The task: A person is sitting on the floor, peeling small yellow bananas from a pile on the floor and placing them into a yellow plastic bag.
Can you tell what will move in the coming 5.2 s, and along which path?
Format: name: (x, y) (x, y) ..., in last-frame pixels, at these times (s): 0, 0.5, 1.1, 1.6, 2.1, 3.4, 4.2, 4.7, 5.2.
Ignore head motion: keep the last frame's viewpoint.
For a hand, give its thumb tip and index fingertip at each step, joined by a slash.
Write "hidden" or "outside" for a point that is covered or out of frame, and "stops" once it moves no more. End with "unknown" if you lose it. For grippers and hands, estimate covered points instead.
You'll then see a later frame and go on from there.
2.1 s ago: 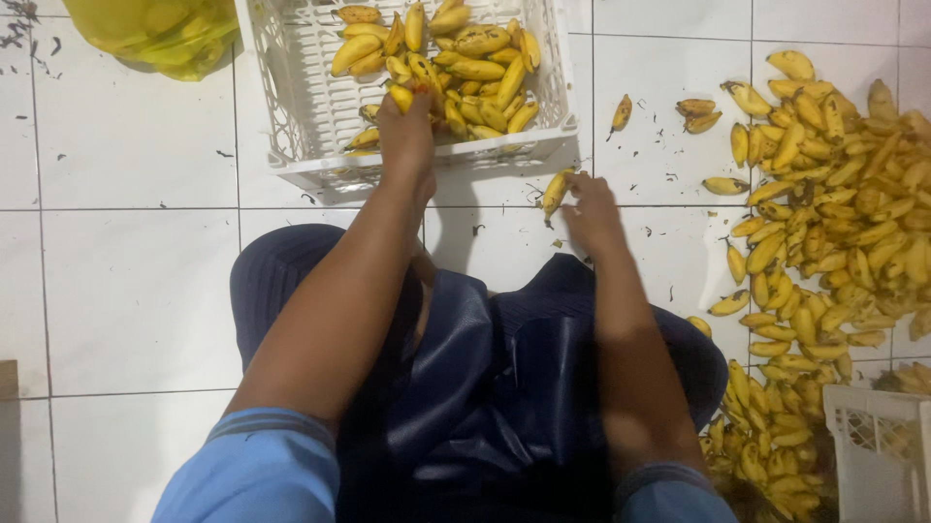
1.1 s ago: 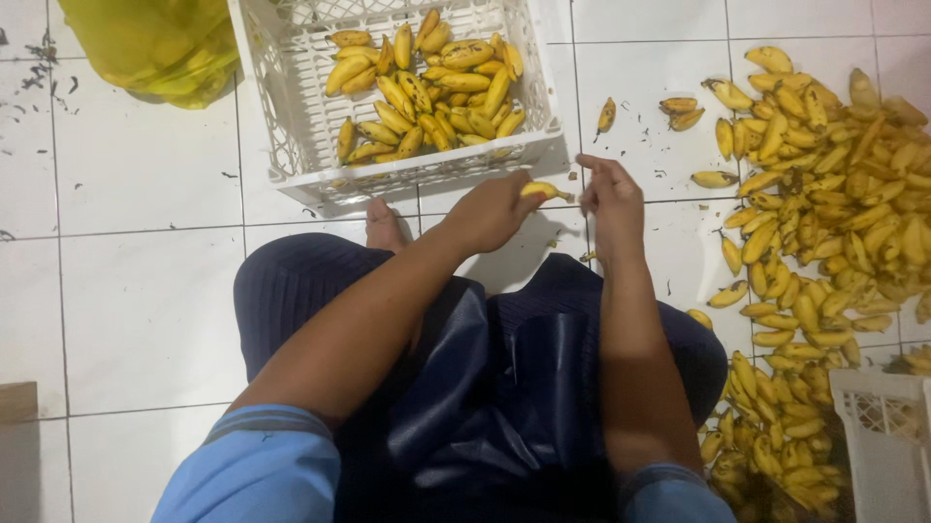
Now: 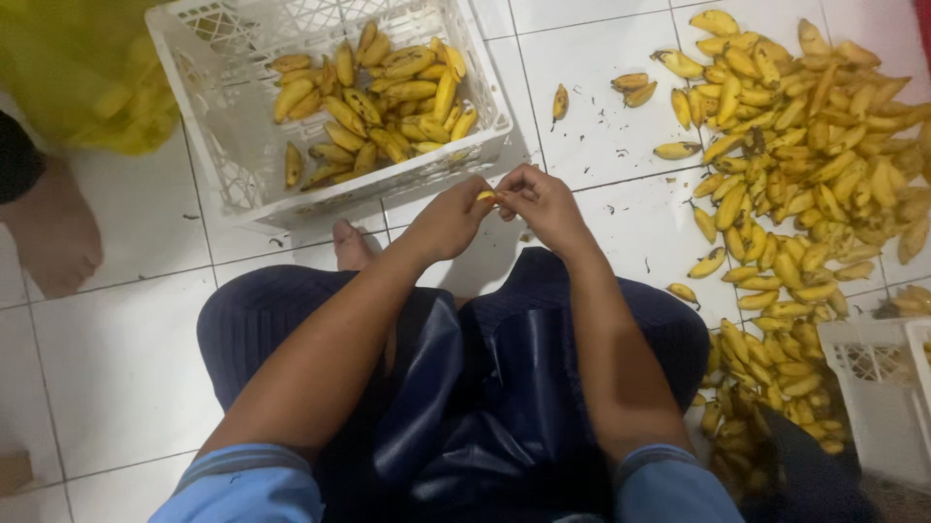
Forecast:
small yellow banana: hidden hidden hidden hidden hidden hidden (653, 197) (499, 209) (520, 254)
left hand: (494, 204)/(494, 209) (488, 207)/(493, 215) (481, 195)/(470, 216) (403, 135)/(421, 120) (466, 170)/(521, 168) (522, 366)/(534, 289) (584, 266)/(572, 254) (494, 192)/(511, 194) (533, 223)/(539, 260)
right hand: (503, 204)/(499, 200) (504, 203)/(500, 200) (513, 188)/(510, 183) (559, 169)/(534, 157) (509, 193)/(493, 157) (762, 201)/(772, 187) (665, 203)/(634, 187) (556, 255)/(539, 211) (793, 239)/(802, 229)

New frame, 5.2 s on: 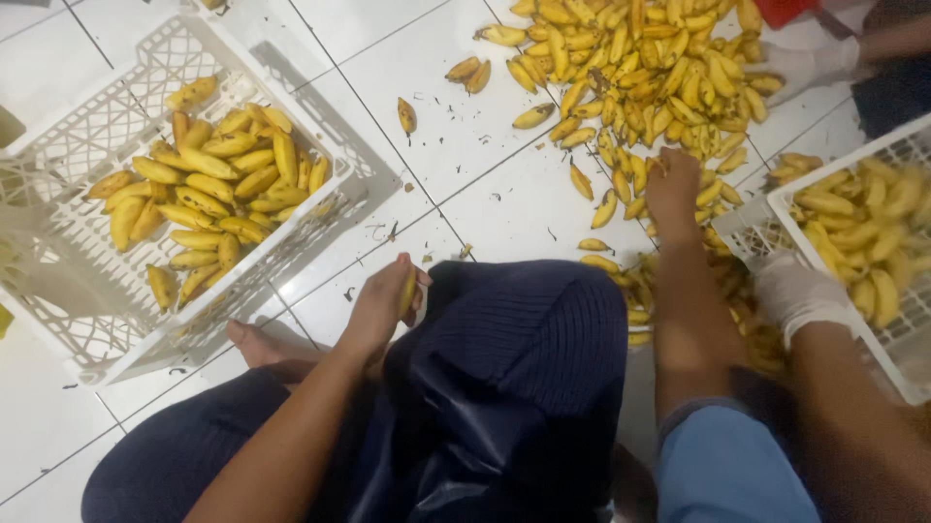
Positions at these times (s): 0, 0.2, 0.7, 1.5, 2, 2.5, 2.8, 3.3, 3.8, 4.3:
small yellow banana: (407, 293) (418, 295) (431, 293) (357, 260) (366, 258) (356, 285) (341, 281) hidden hidden hidden
small yellow banana: hidden hidden hidden (428, 232) (390, 250) (364, 248) (342, 237) hidden hidden hidden
small yellow banana: hidden hidden hidden (403, 220) (408, 218) (413, 222) (410, 224) (393, 235) (383, 246) (180, 183)
left hand: (404, 260)/(430, 289) (418, 270)/(441, 286) (452, 308)/(451, 296) (394, 257)/(392, 254) (388, 252)/(393, 255) (373, 248)/(383, 232) (343, 238)/(351, 228) (354, 247)/(326, 217) (387, 257)/(393, 245) (245, 239)/(210, 208)
right hand: (654, 169)/(659, 155) (662, 170)/(679, 150) (632, 221)/(656, 194) (413, 194)/(387, 199) (412, 214)/(397, 194) (416, 213)/(388, 199) (417, 215)/(391, 200) (401, 226)/(395, 207) (424, 199)/(415, 211) (411, 220)/(417, 235)

